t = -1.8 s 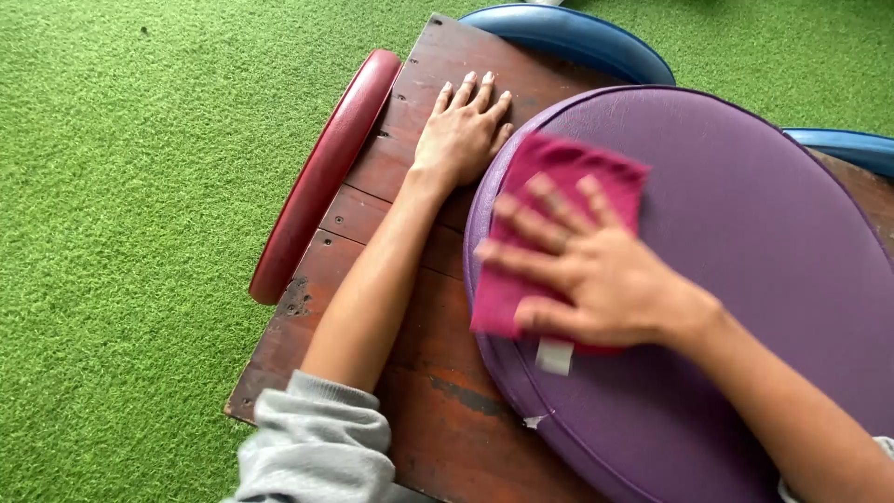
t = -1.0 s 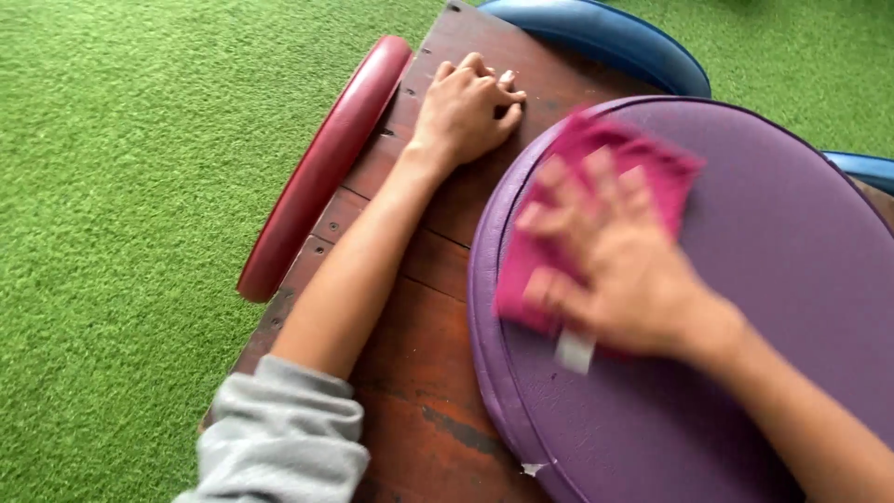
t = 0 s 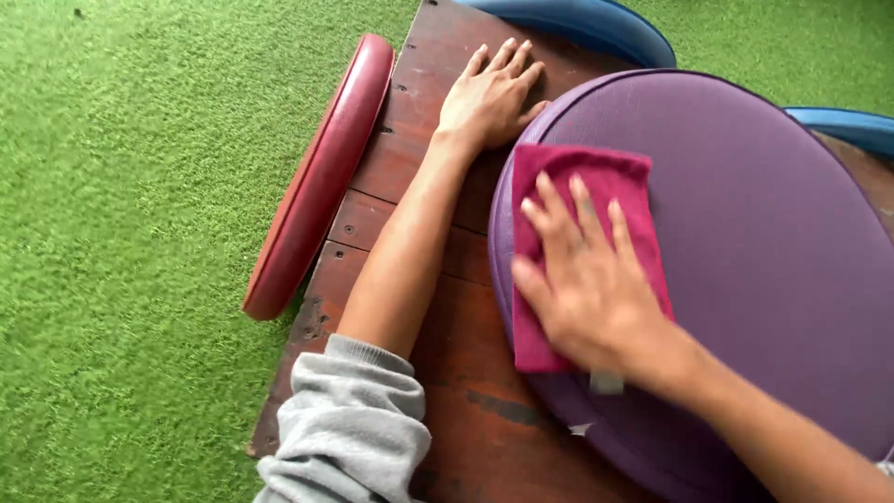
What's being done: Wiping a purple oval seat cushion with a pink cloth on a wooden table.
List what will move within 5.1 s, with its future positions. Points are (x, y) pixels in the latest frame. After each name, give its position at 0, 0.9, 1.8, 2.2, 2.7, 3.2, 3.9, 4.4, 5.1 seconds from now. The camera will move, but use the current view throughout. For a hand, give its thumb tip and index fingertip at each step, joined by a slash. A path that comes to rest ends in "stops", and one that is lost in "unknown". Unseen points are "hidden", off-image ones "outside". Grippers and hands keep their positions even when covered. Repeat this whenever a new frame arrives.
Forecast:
pink cloth: (588, 257) (576, 272) (597, 271) (616, 250) (607, 187) (637, 293) (625, 209) (641, 334) (597, 243)
left hand: (548, 104)/(541, 64) (552, 101)/(545, 61) (554, 104)/(546, 64) (552, 103)/(548, 65) (530, 112)/(538, 73) (498, 140)/(510, 120) (489, 195)/(500, 156) (486, 408)/(475, 327) (531, 453)/(520, 362)
right hand: (518, 271)/(525, 205) (501, 291)/(507, 215) (526, 283)/(536, 206) (545, 256)/(544, 184) (510, 177)/(540, 122) (531, 294)/(564, 210) (527, 202)/(556, 138) (546, 340)/(558, 257) (518, 234)/(512, 177)

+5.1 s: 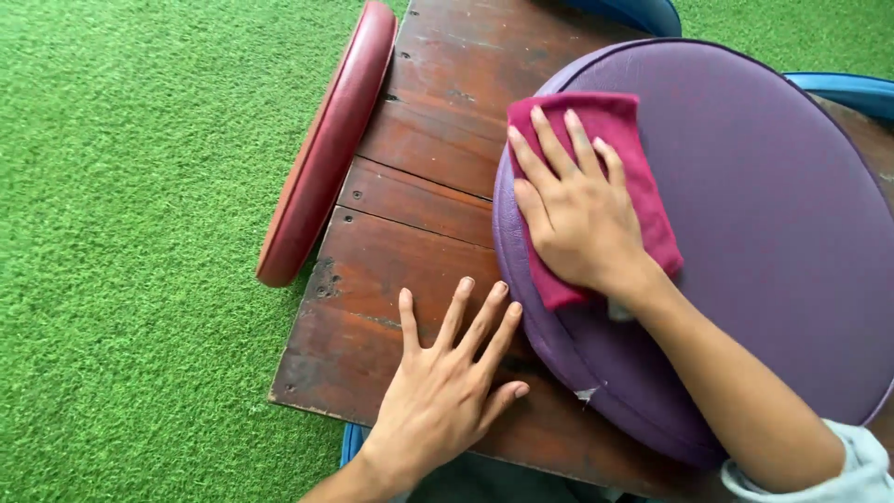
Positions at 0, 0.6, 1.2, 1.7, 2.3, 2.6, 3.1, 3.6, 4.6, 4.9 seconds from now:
pink cloth: (592, 196) (617, 235) (636, 272) (621, 239) (617, 149) (637, 294) (646, 160) (651, 182) (677, 119) (669, 236)
left hand: (528, 389)/(519, 306) (529, 395)/(538, 323) stops
right hand: (517, 188)/(511, 134) (542, 222)/(543, 159) (556, 266)/(558, 195) (540, 227)/(555, 162) (548, 122)/(568, 75) (553, 277)/(572, 208) (581, 133)/(601, 83) (577, 158)/(596, 100) (614, 82)/(620, 36) (595, 218)/(600, 149)

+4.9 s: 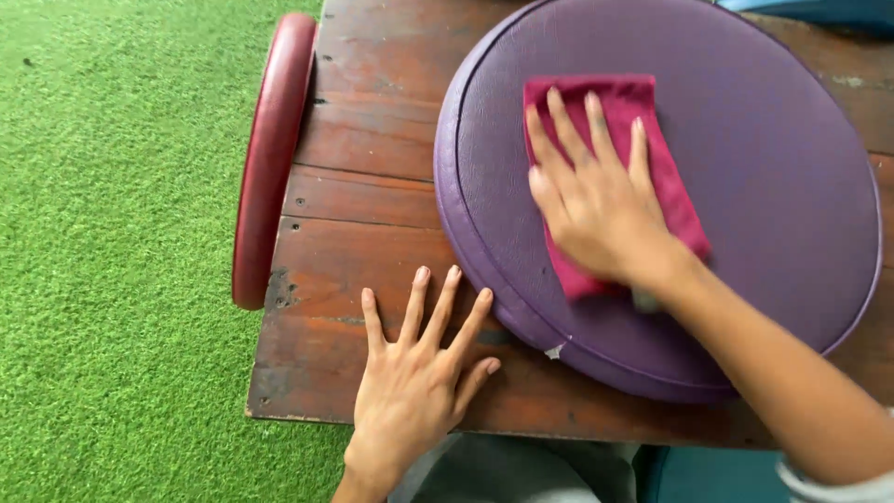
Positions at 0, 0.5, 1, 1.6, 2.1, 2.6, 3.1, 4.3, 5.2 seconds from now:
pink cloth: (610, 183) (600, 110) (633, 275) (612, 59) (642, 281) (633, 56) (651, 297) (659, 128) (668, 178)
left hand: (497, 364)/(491, 292) (500, 364)/(492, 291) (497, 364)/(491, 293) (498, 363)/(492, 290) (494, 365)/(487, 295) (497, 366)/(486, 291) (492, 366)/(486, 295) (471, 365)/(486, 297) (472, 369)/(483, 297)
right hand: (535, 179)/(529, 111) (524, 92)/(536, 36) (554, 264)/(563, 188) (520, 24)/outside (547, 264)/(576, 189) (551, 20)/outside (552, 290)/(575, 211) (592, 112)/(592, 55) (580, 159)/(599, 96)

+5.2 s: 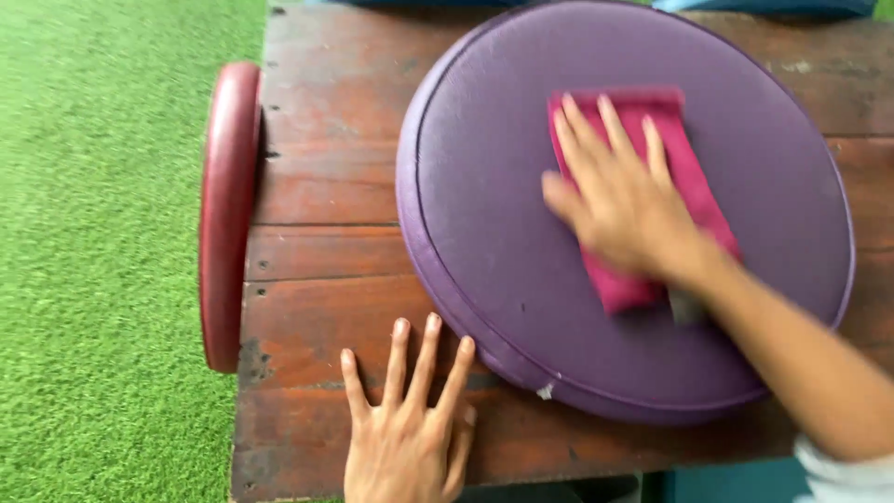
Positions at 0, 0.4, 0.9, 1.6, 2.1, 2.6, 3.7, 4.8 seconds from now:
pink cloth: (637, 196) (631, 115) (659, 205) (712, 342) (629, 63) (736, 335) (745, 319) (755, 345)
left hand: (468, 413)/(470, 340) (483, 419)/(470, 344) (488, 406)/(468, 342) (480, 408)/(461, 340) (484, 404)/(460, 341) (476, 411)/(459, 342) (601, 410)/(603, 348) (602, 413)/(619, 363)
right hand: (549, 187)/(559, 121) (545, 100)/(565, 41) (599, 167)/(592, 114) (645, 337)/(638, 257) (572, 27)/outside (666, 325)/(657, 251) (669, 315)/(663, 241) (688, 349)/(677, 276)

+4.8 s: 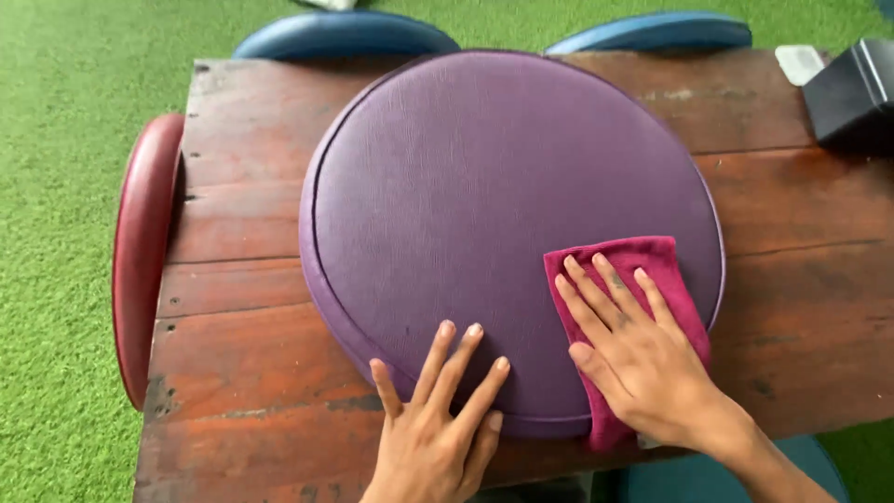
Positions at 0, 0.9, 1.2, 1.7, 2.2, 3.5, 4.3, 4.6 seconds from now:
pink cloth: (626, 337) (625, 341) (623, 242) (591, 151) (645, 269) (595, 105) (636, 156) (610, 97)
left hand: (494, 412)/(507, 363) (491, 409)/(510, 362) (493, 412)/(511, 366) (523, 438)/(507, 364) (527, 439)/(511, 366) (483, 394)/(504, 361) (488, 405)/(497, 364) (498, 410)/(496, 354)
right hand: (574, 346)/(558, 279) (563, 339)/(558, 267) (555, 230)/(551, 170) (528, 143)/(528, 92) (573, 263)/(567, 199) (517, 85)/(532, 40) (557, 153)/(568, 97) (545, 73)/(565, 36)

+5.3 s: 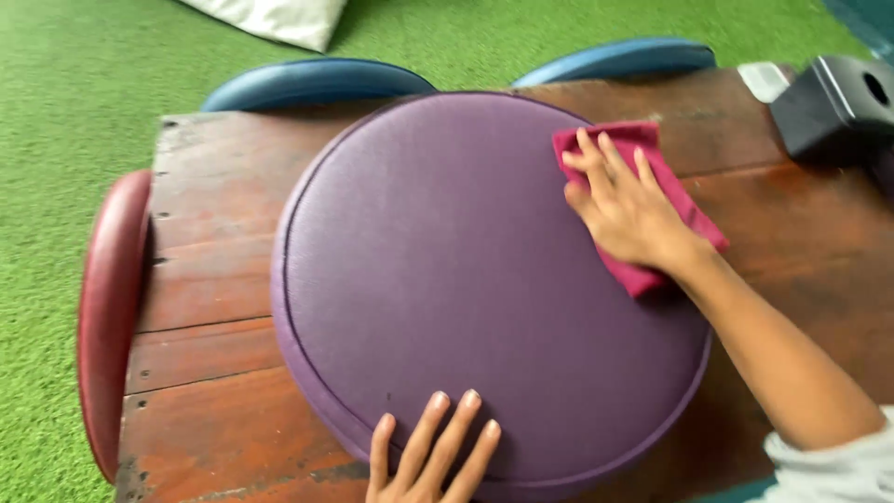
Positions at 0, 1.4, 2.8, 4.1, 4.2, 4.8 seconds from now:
pink cloth: (636, 205) (589, 139) (722, 279) (684, 183) (675, 181) (667, 232)
left hand: (472, 464)/(493, 423) (481, 474)/(492, 420) outside/(497, 418) (482, 450)/(493, 414) (481, 449)/(492, 412) outside/(493, 413)
right hand: (569, 192)/(568, 153) (539, 114)/(551, 84) (715, 283)/(672, 207) (682, 159)/(621, 144) (701, 155)/(620, 140) (635, 266)/(613, 181)

